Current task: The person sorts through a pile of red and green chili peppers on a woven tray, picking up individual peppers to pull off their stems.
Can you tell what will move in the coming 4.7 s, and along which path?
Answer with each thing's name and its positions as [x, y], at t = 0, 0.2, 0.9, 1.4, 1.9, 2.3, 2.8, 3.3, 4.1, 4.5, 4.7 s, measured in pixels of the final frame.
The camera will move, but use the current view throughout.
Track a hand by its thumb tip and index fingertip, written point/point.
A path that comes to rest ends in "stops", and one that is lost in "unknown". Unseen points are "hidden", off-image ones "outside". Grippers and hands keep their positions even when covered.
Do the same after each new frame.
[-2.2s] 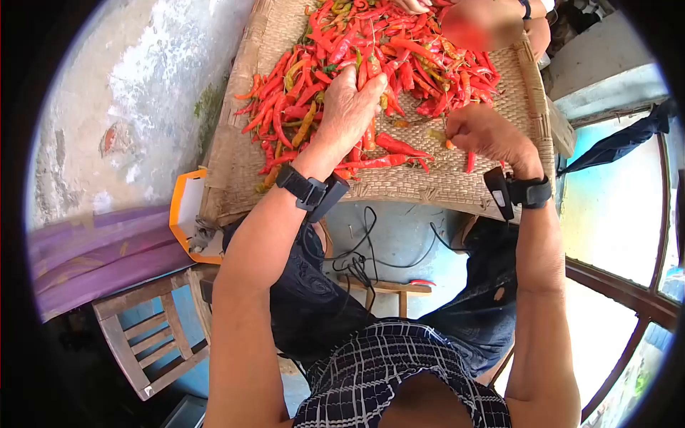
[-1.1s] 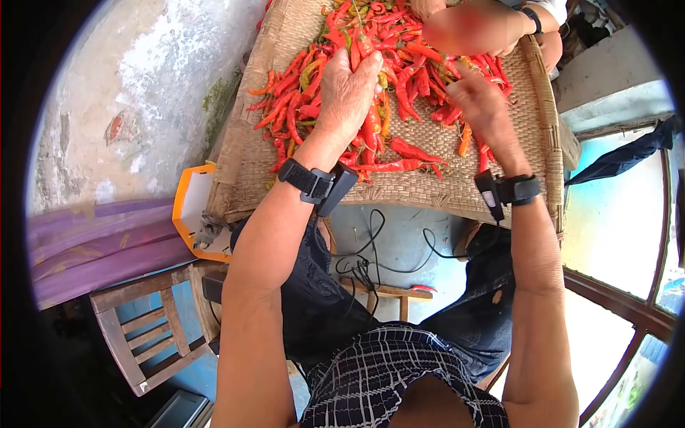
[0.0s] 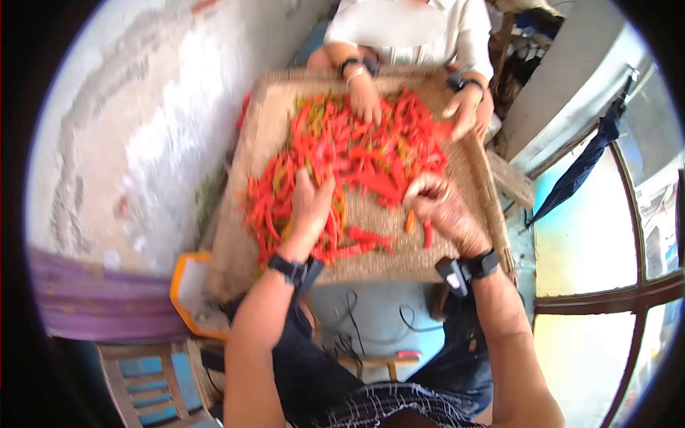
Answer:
bunch of red and green chili peppers: [319, 173] [321, 157] [347, 199] [350, 197] [363, 199] [359, 198] [360, 207] stops
left hand: [332, 176]/[321, 166] [329, 178]/[313, 164] [350, 195]/[355, 201] [357, 198]/[362, 202] [370, 204]/[374, 209] [368, 204]/[370, 207] [373, 208]/[371, 213] [375, 210]/[378, 215] [365, 205]/[365, 204] stops
right hand: [407, 202]/[410, 200] [399, 201]/[405, 202] [399, 192]/[402, 185] [374, 244]/[373, 232] [377, 245]/[380, 236] [380, 234]/[385, 227] [386, 217]/[385, 214] [373, 233]/[376, 222] [371, 217]/[372, 216] [373, 224]/[374, 216] [373, 224]/[373, 214]

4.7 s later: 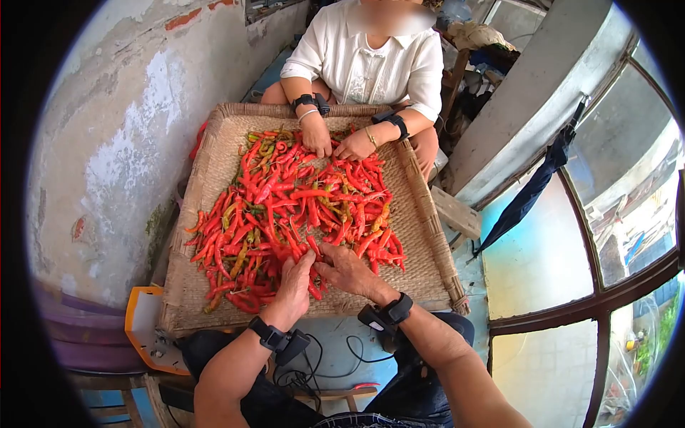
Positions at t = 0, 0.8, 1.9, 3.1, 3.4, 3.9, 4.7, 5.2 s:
bunch of red and green chili peppers: [305, 253] [300, 255] [301, 253] [305, 255] [305, 254] [304, 255] [294, 263] [301, 262]
right hand: [318, 265]/[318, 255] [319, 256]/[316, 247] [321, 254]/[324, 256] [318, 270]/[314, 246] [322, 265]/[317, 248] [331, 254]/[328, 250] [306, 262]/[312, 264] [314, 250]/[317, 255]

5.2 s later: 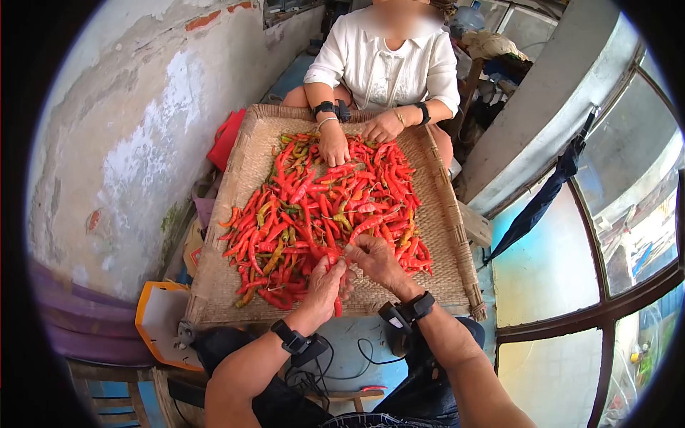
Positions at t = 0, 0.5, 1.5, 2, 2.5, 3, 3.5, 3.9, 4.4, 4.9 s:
bunch of red and green chili peppers: [333, 261] [335, 268] [343, 299] [329, 285] hidden hidden hidden hidden hidden hidden
left hand: [343, 260]/[346, 260] [343, 258]/[348, 263] [354, 264]/[358, 271] [308, 236]/[323, 241] [296, 223]/[299, 224] [324, 237]/[326, 239] [322, 239]/[326, 242] [294, 221]/[298, 220] [301, 223]/[305, 224] [318, 233]/[322, 236]
right hand: [346, 250]/[348, 255] [351, 245]/[349, 250] [383, 209]/[377, 207] [328, 277]/[328, 278] [369, 236]/[366, 231] [344, 272]/[335, 260] [377, 222]/[384, 192] [334, 264]/[332, 243] [317, 273]/[321, 231] [323, 266]/[328, 246]

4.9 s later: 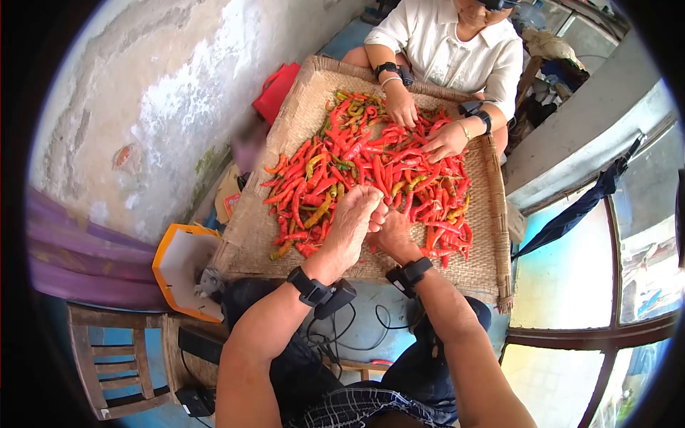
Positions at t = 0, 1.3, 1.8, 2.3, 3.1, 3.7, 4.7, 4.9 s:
bunch of long red chili peppers: hidden [380, 222] [372, 220] [355, 208] [349, 197] [361, 201] [367, 204] [367, 204]
curved red chili pepper: hidden [388, 199] [394, 242] [394, 242] hidden hidden hidden hidden
slender red chili pepper: hidden hidden hidden [381, 208] [386, 227] [386, 214] stops
left hand: [379, 192]/[380, 197] [377, 206]/[384, 205] [368, 197]/[370, 197] [350, 181]/[356, 185] [349, 181]/[354, 180] [364, 195]/[367, 189] [373, 201]/[373, 195] [372, 201]/[373, 193]
right hand: [366, 229]/[375, 210] [393, 209]/[392, 195] [435, 186]/[432, 180] [389, 214]/[393, 219] [400, 241]/[402, 235] [400, 227]/[404, 218] [384, 220]/[391, 214] [387, 227]/[392, 223]

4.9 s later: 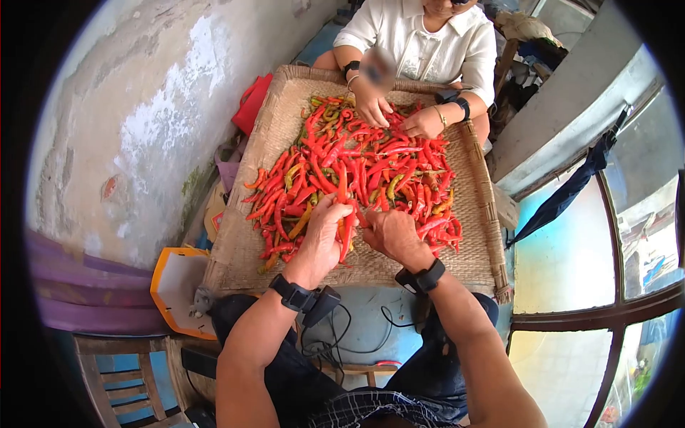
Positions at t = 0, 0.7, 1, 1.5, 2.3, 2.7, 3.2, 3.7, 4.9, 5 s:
bunch of long red chili peppers: [345, 210] [350, 211] [350, 213] [347, 213] [352, 213] [356, 209] [353, 216] [364, 246] hidden hidden
slender red chili pepper: [363, 220] [391, 241] [391, 241] hidden hidden hidden hidden hidden hidden hidden
left hand: [349, 206]/[350, 198] [352, 208]/[355, 202] [352, 209]/[354, 202] [349, 205]/[352, 200] [354, 206]/[355, 202] [360, 208]/[361, 201] [351, 209]/[359, 209] [367, 216]/[374, 216] [346, 207]/[351, 201] [345, 204]/[351, 198]
right hand: [370, 229]/[375, 225] [412, 183]/[419, 182] [433, 161]/[433, 154] [386, 238]/[395, 235] [409, 245]/[410, 240] [379, 219]/[379, 217] [410, 181]/[398, 183] [374, 213]/[373, 217] [388, 199]/[400, 177] [362, 225]/[369, 208]

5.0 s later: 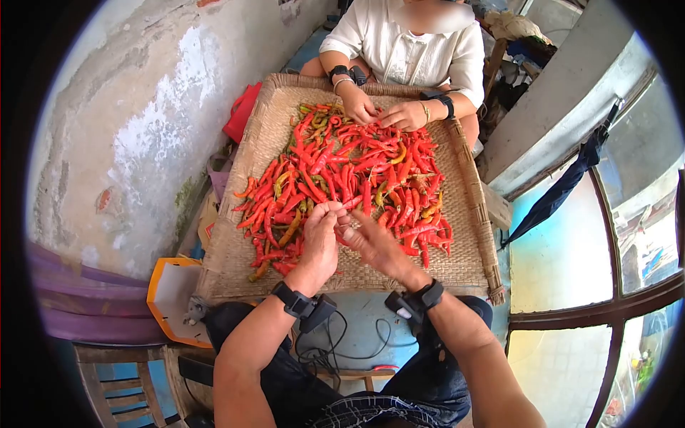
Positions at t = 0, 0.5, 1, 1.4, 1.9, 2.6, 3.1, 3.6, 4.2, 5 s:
yellow-green chili pepper: hidden hidden [282, 184] [282, 184] [344, 182] [374, 188] [380, 177] stops
small green chili pepper: hidden hidden hidden hidden [333, 249] [333, 249] [333, 249] [333, 249] [334, 210] hidden
left hand: [333, 210]/[338, 204] [307, 189]/[308, 181] [316, 228]/[315, 222] [326, 207]/[322, 205] [333, 191]/[335, 188] [335, 201]/[335, 200] [345, 209]/[343, 202] [326, 234]/[332, 230] [332, 210]/[331, 204] [350, 257]/[352, 249]
right hand: [350, 232]/[357, 214] [376, 199]/[372, 205] [370, 223]/[367, 216] [371, 232]/[369, 224] [367, 217]/[369, 193] [392, 199]/[390, 201] [362, 256]/[370, 254] [367, 236]/[363, 219] [374, 216]/[375, 217] [377, 246]/[380, 228]

